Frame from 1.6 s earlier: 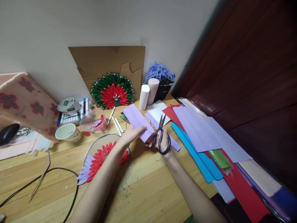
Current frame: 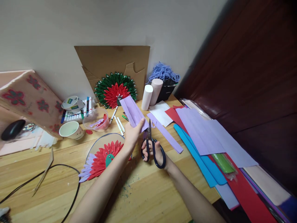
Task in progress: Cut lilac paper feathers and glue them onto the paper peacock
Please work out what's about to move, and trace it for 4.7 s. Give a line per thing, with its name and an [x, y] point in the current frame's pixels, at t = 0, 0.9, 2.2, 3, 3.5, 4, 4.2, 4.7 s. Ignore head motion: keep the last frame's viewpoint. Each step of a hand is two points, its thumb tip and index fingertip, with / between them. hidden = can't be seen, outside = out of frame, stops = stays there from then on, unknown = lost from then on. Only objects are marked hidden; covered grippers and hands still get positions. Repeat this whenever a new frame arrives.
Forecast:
folded lilac paper piece: [134, 113] [134, 112] [137, 114] [140, 117] [143, 123] [145, 128] [143, 132] [142, 134]
black-handled scissors: [151, 146] [149, 148] [149, 147] [149, 149] [147, 153] [147, 153] stops
left hand: [144, 119]/[142, 121] [141, 118]/[137, 124] [143, 122]/[138, 127] [135, 117]/[134, 117] [137, 118]/[135, 119] [139, 121]/[135, 124] [137, 120]/[133, 124] [139, 122]/[133, 125]
right hand: [158, 142]/[143, 149] [150, 146]/[145, 151] [153, 147]/[144, 152] [144, 149]/[146, 153] [152, 152]/[144, 158] [146, 155]/[145, 159] stops

